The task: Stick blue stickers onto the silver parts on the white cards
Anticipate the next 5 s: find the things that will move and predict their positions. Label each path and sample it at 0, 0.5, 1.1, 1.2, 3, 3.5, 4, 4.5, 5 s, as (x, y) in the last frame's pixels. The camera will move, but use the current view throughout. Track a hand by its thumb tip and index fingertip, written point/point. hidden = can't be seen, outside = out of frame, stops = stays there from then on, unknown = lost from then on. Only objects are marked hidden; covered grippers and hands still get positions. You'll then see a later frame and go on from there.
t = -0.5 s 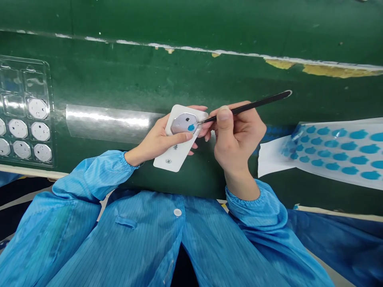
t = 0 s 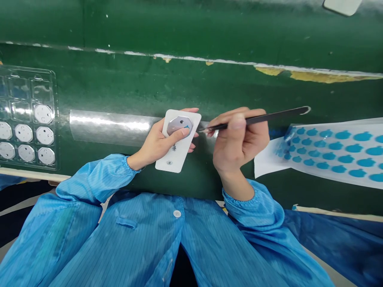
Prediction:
black tweezers: (254, 120) (209, 116) (209, 118) (210, 118) (221, 157) (233, 159) (279, 128) (261, 126) (274, 104)
white card with silver disc: (178, 141) (180, 140) (182, 141) (182, 142) (244, 4) stops
white card with silver disc: hidden hidden hidden hidden hidden hidden (8, 41) (171, 143) (177, 125)
small blue sticker: (186, 127) (187, 124) (189, 128) hidden hidden hidden hidden outside outside
left hand: (194, 130)/(194, 110) (192, 135)/(196, 113) (194, 137)/(199, 113) (194, 138)/(197, 112) unknown
right hand: (237, 116)/(221, 122) (187, 127)/(190, 128) (190, 127)/(191, 129) (189, 127)/(192, 130) (219, 161)/(217, 155) (234, 158)/(226, 154) (278, 121)/(248, 120) (248, 128)/(231, 133) (276, 97)/(241, 112)

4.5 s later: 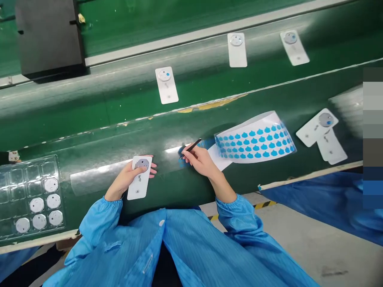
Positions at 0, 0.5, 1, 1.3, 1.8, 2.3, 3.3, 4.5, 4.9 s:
black tweezers: (192, 147) (187, 137) (165, 144) (166, 148) (163, 151) (164, 151) (167, 151) hidden (153, 154)
white card with silver disc: (139, 177) (136, 168) (145, 171) (149, 173) (150, 173) (151, 172) (152, 171) stops
left hand: (150, 167)/(152, 158) (146, 155)/(144, 144) (151, 164)/(150, 147) (153, 169)/(154, 151) (153, 171)/(153, 153) (154, 171)/(155, 153) (154, 165)/(155, 152) (149, 164)/(149, 150) (148, 162)/(150, 153)
right hand: (183, 152)/(183, 154) (180, 138)/(178, 143) (155, 150)/(154, 151) (155, 153)/(158, 154) (154, 156)/(156, 158) (155, 156)/(156, 157) (158, 155)/(158, 156) unknown

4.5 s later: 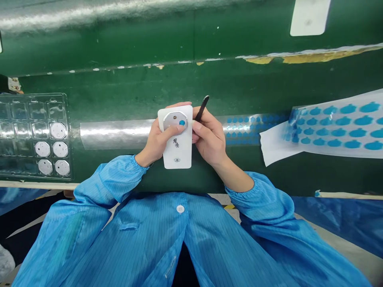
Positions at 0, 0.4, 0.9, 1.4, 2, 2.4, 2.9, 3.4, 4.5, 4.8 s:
black tweezers: hidden (198, 110) (207, 109) (202, 106) (239, 73) (281, 19) (276, 93) (303, 91) (266, 123) (248, 115)
white card with silver disc: (176, 137) (174, 138) (180, 138) (176, 138) (208, 31) hidden hidden hidden hidden hidden
white card with silver disc: hidden outside outside outside outside outside (8, 54) outside (171, 152) (176, 157)
small blue sticker: (182, 123) (184, 123) (187, 124) (182, 121) (208, 20) outside stops
small blue sticker: hidden hidden hidden hidden hidden hidden hidden hidden (215, 141) (193, 138)
left hand: (185, 126)/(187, 107) (184, 123)/(187, 113) (185, 135)/(190, 111) (185, 128)/(183, 121) (161, 103)/(152, 85) (165, 113)/(173, 106) (12, 40)/outside outside (189, 142)/(187, 118) (196, 148)/(192, 123)

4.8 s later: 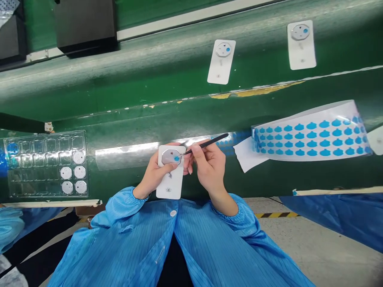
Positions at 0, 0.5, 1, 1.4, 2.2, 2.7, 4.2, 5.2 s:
black tweezers: (206, 143) (201, 143) (200, 144) (200, 144) (185, 147) (184, 146) (218, 68) (235, 138)
white card with silver disc: (171, 171) (168, 172) (167, 172) (167, 172) (167, 167) (166, 166) (195, 56) (206, 64)
white card with silver disc: hidden hidden hidden hidden (18, 109) (18, 109) (18, 109) (56, 102)
small blue sticker: (177, 159) (173, 161) (170, 162) (170, 162) (168, 157) (167, 156) (199, 34) (210, 51)
left hand: (180, 164)/(178, 146) (178, 165)/(177, 147) (176, 166)/(177, 147) (176, 166)/(177, 147) (174, 162)/(170, 144) (172, 160)/(169, 143) (125, 142)/(124, 138) (85, 103)/(71, 96)
right hand: (191, 144)/(190, 151) (188, 144)/(187, 150) (185, 145)/(186, 150) (186, 146)/(186, 151) (170, 157)/(172, 154) (171, 156)/(173, 153) (203, 70)/(202, 84) (225, 133)/(220, 126)

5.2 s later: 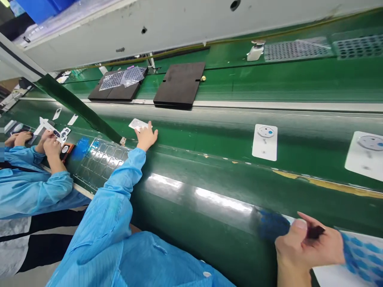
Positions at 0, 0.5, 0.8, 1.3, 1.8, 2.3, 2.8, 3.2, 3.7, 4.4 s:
black tweezers: (315, 232) (322, 229) (307, 213) (308, 212) (270, 221) (267, 221) (265, 219) (265, 220) (266, 221) (278, 235)
white card with silver disc: (139, 125) (150, 122) (157, 120) (211, 212) (234, 234) (231, 232) (231, 229) (231, 230) (231, 230) (227, 227)
small blue sticker: hidden hidden hidden hidden (251, 226) (240, 223) (237, 221) (237, 222) (236, 222) (232, 217)
right hand: (299, 218)/(290, 206) (316, 221)/(298, 211) (295, 206)/(285, 206) (295, 207)/(285, 209) (259, 215)/(248, 217) (257, 214)/(245, 216) (254, 213)/(244, 215) (253, 212)/(244, 215) (254, 214)/(244, 215) (263, 224)/(251, 222)

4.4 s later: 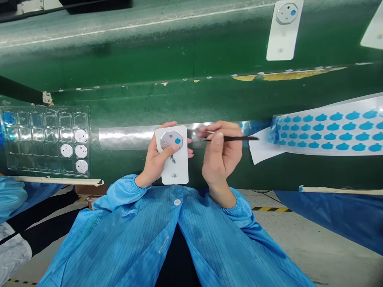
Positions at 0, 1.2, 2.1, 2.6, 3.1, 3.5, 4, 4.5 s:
black tweezers: (229, 139) (197, 135) (290, 145) (346, 151) outside outside outside outside
white card with silver disc: (173, 155) (175, 160) outside stops
sheet of blue stickers: (324, 130) (324, 130) (324, 130) (334, 121) (348, 123) (356, 122) (369, 130) (372, 128)
small blue sticker: (178, 140) (179, 143) outside stops
left hand: (182, 145)/(176, 126) (181, 152)/(177, 139) (187, 88)/(186, 72) (205, 147)/(217, 133) (182, 150)/(197, 138) (182, 149)/(196, 138) (171, 141)/(185, 137) (188, 143)/(196, 130)
right hand: (215, 135)/(205, 139) (180, 144)/(182, 143) unknown

